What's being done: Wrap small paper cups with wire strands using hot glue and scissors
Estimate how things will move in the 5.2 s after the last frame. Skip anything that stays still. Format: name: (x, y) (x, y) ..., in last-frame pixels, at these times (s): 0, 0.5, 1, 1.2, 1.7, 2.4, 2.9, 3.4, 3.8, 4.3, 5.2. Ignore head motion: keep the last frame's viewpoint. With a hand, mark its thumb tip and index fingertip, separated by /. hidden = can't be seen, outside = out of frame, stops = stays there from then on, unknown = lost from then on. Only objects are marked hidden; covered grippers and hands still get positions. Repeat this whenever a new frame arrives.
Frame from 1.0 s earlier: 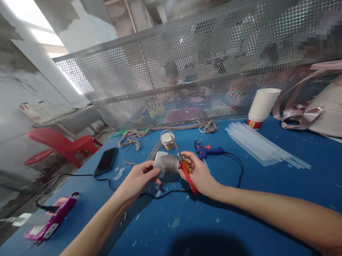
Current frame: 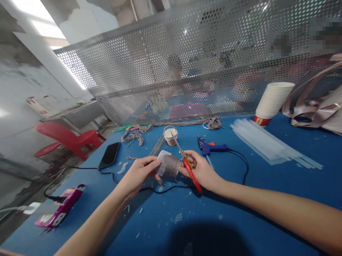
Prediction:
small paper cup wrapped in gray cord: (169, 164) (162, 155) (163, 156) (164, 157) (163, 163) (163, 157) (164, 157) (164, 158) (163, 157) (161, 159) (162, 160)
red and yellow handled scissors: (187, 164) (192, 176) (191, 173) (190, 175) (197, 178) (192, 177) (191, 176) (190, 177) (188, 177) (187, 178) (185, 178)
left hand: (163, 161)/(165, 166) (155, 159)/(158, 159) (157, 161)/(161, 160) (158, 161)/(162, 160) (154, 163)/(157, 162) (155, 160)/(157, 161) (158, 162)/(160, 163) (157, 163)/(159, 164) (159, 164)/(159, 168) (160, 167)/(156, 171) (162, 168)/(160, 173)
right hand: (176, 170)/(180, 156) (186, 184)/(184, 168) (186, 180)/(183, 164) (184, 180)/(181, 165) (192, 190)/(190, 179) (186, 185)/(185, 170) (183, 185)/(183, 170) (181, 188)/(185, 179) (181, 187)/(182, 174) (177, 188)/(180, 174) (175, 186)/(179, 174)

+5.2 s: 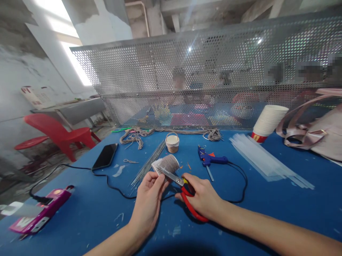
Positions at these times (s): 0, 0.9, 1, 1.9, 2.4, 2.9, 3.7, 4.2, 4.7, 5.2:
small paper cup wrapped in gray cord: (166, 166) (167, 171) (168, 170) (168, 167) (168, 167) (162, 167) (162, 170) (162, 178) stops
red and yellow handled scissors: (186, 187) (186, 168) (182, 166) (187, 164) (183, 167) (188, 169) (195, 191) (193, 193) (192, 193) (193, 196)
left hand: (166, 174)/(162, 179) (169, 188)/(174, 176) (168, 187)/(174, 176) (163, 174)/(165, 170) (166, 170)/(163, 173) (154, 166)/(157, 169) (154, 165)/(159, 163) (155, 168)/(159, 168) stops
right hand: (175, 195)/(180, 182) (176, 178)/(181, 162) (174, 179)/(180, 158) (175, 173)/(184, 159) (175, 177)/(181, 160) (180, 179)/(182, 163) (190, 202)/(184, 190) (189, 206)/(187, 201) (193, 199)/(187, 201) (195, 199)/(189, 203)

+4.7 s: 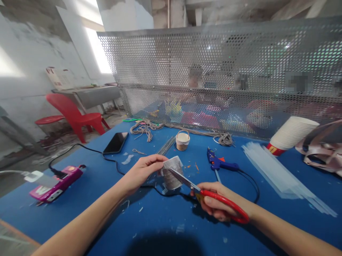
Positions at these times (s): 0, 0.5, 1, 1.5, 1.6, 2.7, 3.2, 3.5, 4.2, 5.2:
small paper cup wrapped in gray cord: (172, 174) (172, 175) (172, 175) (173, 174) (173, 174) (172, 179) (171, 188) (171, 193) (170, 197) (169, 198)
red and yellow handled scissors: (201, 193) (201, 196) (199, 197) (197, 198) (197, 198) (200, 198) (202, 201) (205, 203) stops
left hand: (165, 164)/(169, 165) (164, 162)/(168, 165) (165, 162)/(168, 165) (166, 163)/(169, 165) (166, 163)/(169, 165) (168, 167)/(172, 172) (170, 175)/(174, 181) (171, 181)/(176, 187) (171, 187)/(177, 194) (172, 189)/(178, 196)
right hand: (204, 199)/(194, 200) (205, 200)/(195, 202) (203, 200)/(190, 202) (202, 198)/(188, 204) (202, 198)/(188, 204) (199, 205)/(192, 204) (202, 208)/(196, 210) (205, 210)/(199, 213) (205, 212)/(203, 217) (209, 228)/(206, 219)

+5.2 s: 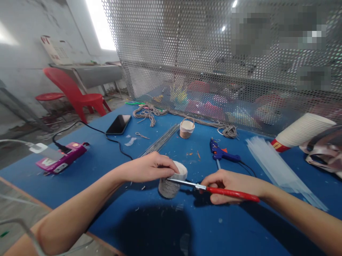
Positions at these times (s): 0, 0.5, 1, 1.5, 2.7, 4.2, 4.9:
small paper cup wrapped in gray cord: (172, 180) (176, 160) (173, 152) (172, 145) (189, 149) (187, 153) (190, 153)
red and yellow handled scissors: (207, 189) (206, 182) (204, 174) (200, 191) stops
left hand: (175, 172)/(180, 179) (173, 154)/(173, 160) (171, 151)/(167, 158) (170, 149)/(164, 152) (190, 157)/(185, 159) (187, 162)/(183, 164) (184, 153)/(180, 156)
right hand: (209, 209)/(205, 201) (205, 189)/(198, 173) (204, 180)/(198, 165) (208, 194)/(194, 184) (197, 156)/(194, 161) (194, 164)/(188, 166) (197, 167)/(189, 162)

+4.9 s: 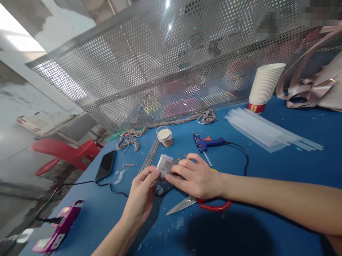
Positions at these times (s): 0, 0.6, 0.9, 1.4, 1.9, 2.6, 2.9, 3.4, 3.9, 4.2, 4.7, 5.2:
blue hot glue gun: (203, 144) (203, 144) (203, 144) (202, 145) (204, 146) (194, 172) (191, 177) (188, 185) stops
left hand: (160, 170)/(160, 175) (163, 171)/(159, 171) (156, 167)/(154, 167) (161, 168)/(156, 167) (158, 165)/(156, 170) (162, 171)/(160, 170) (161, 168)/(161, 171) (164, 169)/(161, 176) (164, 170)/(163, 180) stops
right hand: (176, 179)/(168, 177) (176, 176)/(167, 173) (189, 162)/(182, 164) (216, 147)/(207, 146) (214, 148)/(207, 143) (202, 187)/(194, 184) (200, 189)/(195, 191) (200, 196)/(203, 199) (198, 194)/(198, 194) (200, 194)/(202, 195) stops

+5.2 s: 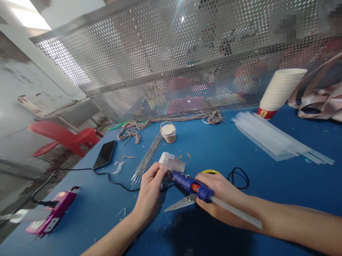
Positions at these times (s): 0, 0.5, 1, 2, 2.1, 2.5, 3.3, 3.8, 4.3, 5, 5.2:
blue hot glue gun: (192, 186) (193, 186) (194, 189) (204, 161) (203, 161) (215, 159) stops
left hand: (168, 165)/(166, 177) (168, 165)/(167, 177) (167, 165)/(166, 178) (162, 166)/(162, 170) (162, 166)/(163, 170) (167, 170)/(168, 173) (171, 173)/(168, 182) (172, 174)/(167, 182) (171, 170)/(169, 177) (161, 163)/(164, 168) (163, 166)/(167, 170)
right hand: (199, 197)/(203, 195) (200, 196)/(202, 197) (202, 196)/(202, 195) (215, 163)/(209, 163) (211, 161)/(206, 161) (172, 169)/(175, 172) (177, 170)/(179, 175) (177, 174)/(178, 176) (182, 181)/(180, 179) (196, 171)/(192, 172) (194, 171)/(188, 171)

